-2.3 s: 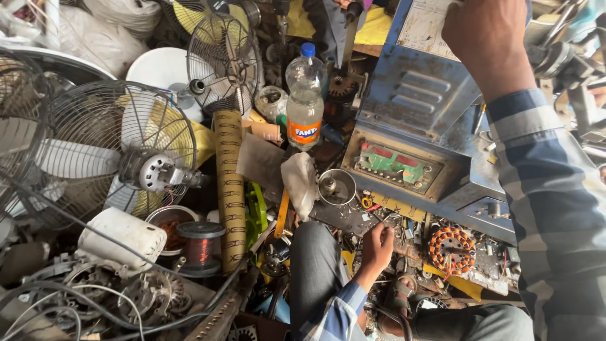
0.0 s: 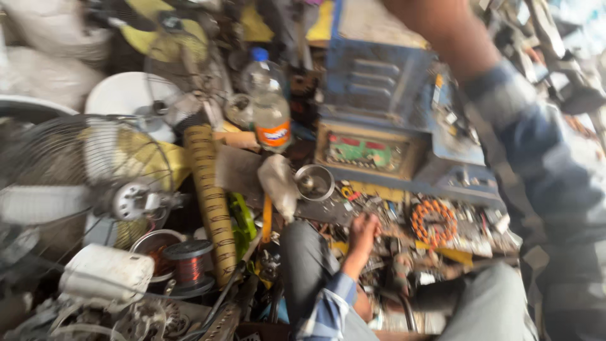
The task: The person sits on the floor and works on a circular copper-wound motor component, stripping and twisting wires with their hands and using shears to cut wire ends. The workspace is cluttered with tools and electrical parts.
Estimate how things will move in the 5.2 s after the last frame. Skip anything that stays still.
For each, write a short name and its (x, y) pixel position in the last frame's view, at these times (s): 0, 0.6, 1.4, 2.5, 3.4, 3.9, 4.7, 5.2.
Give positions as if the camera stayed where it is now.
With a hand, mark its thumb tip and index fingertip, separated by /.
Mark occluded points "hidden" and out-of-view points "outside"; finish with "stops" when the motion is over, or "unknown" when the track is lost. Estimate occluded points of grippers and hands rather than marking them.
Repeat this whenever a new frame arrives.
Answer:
metal scissors with grey handles: hidden (404, 227) (377, 233) (357, 238) (362, 235) (364, 236) (364, 236) (370, 232)
left hand: (372, 217)/(375, 223) (360, 221)/(366, 228) (343, 202)/(348, 214) (343, 205)/(345, 211) (344, 201)/(346, 208) (341, 198)/(344, 206) (341, 197)/(345, 205) (347, 200)/(349, 204)
right hand: (391, 20)/(389, 11) (407, 229)/(412, 214) (376, 257)/(383, 228) (358, 262)/(357, 244) (365, 262)/(362, 247) (368, 266)/(363, 248) (367, 266)/(362, 251) (374, 263)/(366, 251)

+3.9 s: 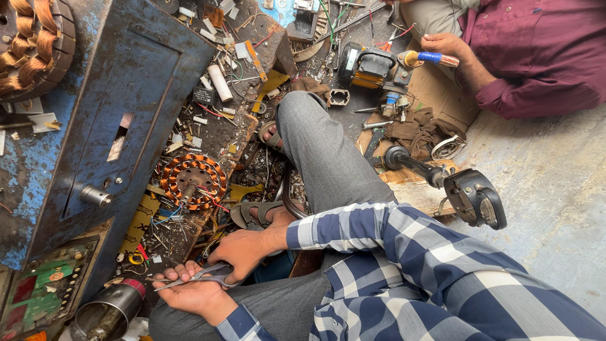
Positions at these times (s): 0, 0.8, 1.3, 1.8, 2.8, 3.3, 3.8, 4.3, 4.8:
metal scissors with grey handles: (199, 277) (198, 277) (194, 276) (195, 274) (196, 271) (187, 272) (160, 278) (192, 262) (193, 262)
left hand: (152, 283)/(164, 278) (149, 284)/(161, 280) (152, 283)/(161, 276) (165, 281)/(166, 275) (162, 280)/(168, 273) (162, 279)/(168, 274) (132, 273)/(147, 285) (167, 267)/(172, 266) (168, 266)/(175, 263)
right hand: (230, 287)/(217, 267) (229, 289)/(220, 270) (226, 288)/(219, 273) (226, 286)/(222, 270) (222, 287)/(213, 266) (218, 287)/(213, 268) (196, 294)/(194, 268) (217, 278)/(218, 258) (219, 277)/(221, 256)

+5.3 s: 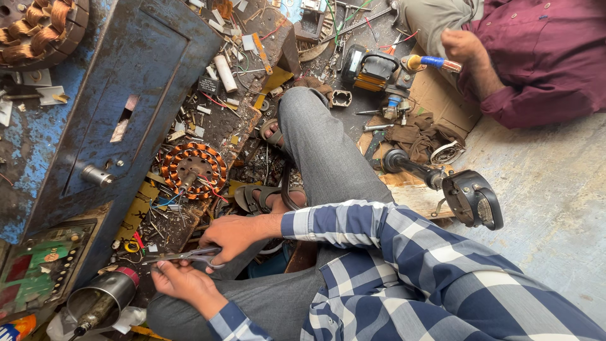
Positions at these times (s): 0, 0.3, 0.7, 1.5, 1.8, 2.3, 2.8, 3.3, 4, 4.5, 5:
metal scissors with grey handles: (186, 256) (188, 259) (188, 260) (189, 259) (190, 257) (190, 259) (186, 256) (188, 257) (189, 258) (190, 256) (198, 253)
left hand: (159, 259)/(166, 257) (157, 265)/(164, 262) (156, 265)/(162, 262) (158, 263)/(165, 259) (159, 262)/(165, 259) (160, 263)/(172, 263) (162, 266)/(171, 270) (167, 263)/(177, 267) (162, 265)/(171, 263) (165, 263)/(173, 260) (172, 261)/(178, 253)
right hand: (213, 272)/(213, 251) (216, 275)/(210, 256) (216, 275)/(211, 257) (215, 277)/(210, 256) (216, 276)/(211, 256) (215, 277)/(215, 259) (204, 267)/(217, 268) (216, 270)/(211, 255) (217, 271)/(217, 258) (221, 269)/(216, 248) (220, 266)/(219, 252)

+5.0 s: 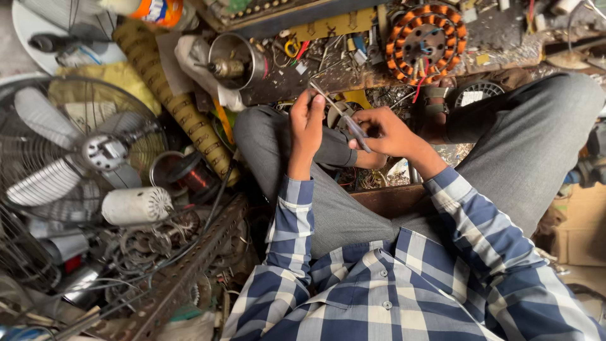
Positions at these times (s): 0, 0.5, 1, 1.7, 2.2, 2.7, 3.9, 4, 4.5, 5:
metal scissors with grey handles: (345, 117) (336, 116) (338, 117) (331, 120) (333, 118) (342, 121) (356, 127) (358, 128) (357, 127) (363, 126)
left hand: (318, 98)/(324, 97) (320, 97)/(326, 96) (322, 99)/(327, 103) (319, 98)/(325, 101) (316, 101)/(323, 104) (322, 102)/(328, 105) (307, 101)/(310, 108) (308, 101)/(310, 108) (311, 100)/(313, 108) (312, 99)/(316, 105)
right hand: (349, 146)/(354, 135) (348, 144)/(345, 131) (351, 145)/(347, 131) (346, 149)/(341, 130) (356, 146)/(360, 137) (349, 156)/(366, 142) (344, 162)/(356, 144) stops

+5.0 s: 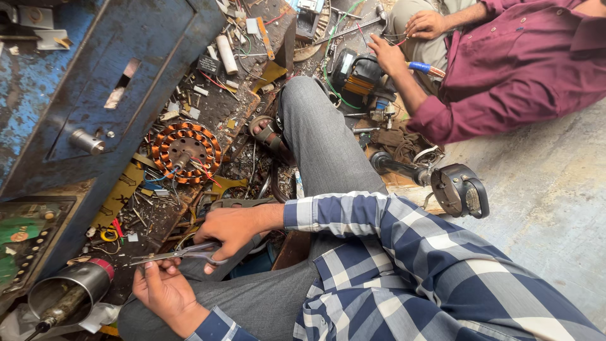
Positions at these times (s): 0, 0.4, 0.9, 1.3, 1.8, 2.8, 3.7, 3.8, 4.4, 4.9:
metal scissors with grey handles: (184, 253) (183, 252) (187, 250) (186, 250) (186, 251) (231, 191) (228, 123) stops
short thin wire piece: (151, 259) (150, 259) (156, 253) (155, 254) (150, 260) hidden (186, 239) (186, 238) (191, 236) (200, 223)
left hand: (149, 262)/(158, 261) (150, 260)/(159, 262) (156, 257)/(164, 259) (153, 256)/(160, 254) (150, 260)/(159, 263) (164, 251)/(169, 247) (183, 244)/(185, 234) (184, 243)/(185, 233) (195, 239)/(196, 227) (203, 233)/(214, 229)
right hand: (213, 275)/(213, 248) (213, 272)/(214, 246) (214, 270)/(216, 244) (217, 269)/(216, 244) (215, 266)/(216, 244) (255, 199)/(242, 164) (234, 155)/(232, 139) (220, 201)/(212, 188) (196, 240)/(188, 235) (199, 217)/(191, 216)

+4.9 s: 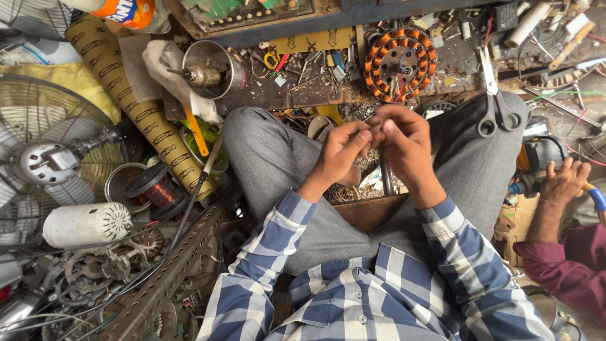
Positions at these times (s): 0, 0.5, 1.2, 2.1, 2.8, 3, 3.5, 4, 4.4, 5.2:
short thin wire piece: (375, 128) (448, 90) (425, 98) (425, 96) (418, 96) (421, 94) (413, 97) hidden hidden hidden
left hand: (365, 136)/(370, 141) (386, 116)/(392, 101) (411, 95)/(412, 88) (406, 90)/(404, 88) (410, 92)/(410, 88) (406, 92)/(414, 83) (402, 84)/(411, 75) (398, 94)/(403, 87) outside outside
right hand: (387, 124)/(381, 116) (450, 89)/(451, 83) (432, 100)/(437, 95) (432, 96)/(436, 94) (425, 97)/(425, 94) (426, 95)/(427, 91) (419, 94)/(423, 89) (414, 95)/(431, 75) (446, 83)/(450, 74) (465, 65)/(460, 65)

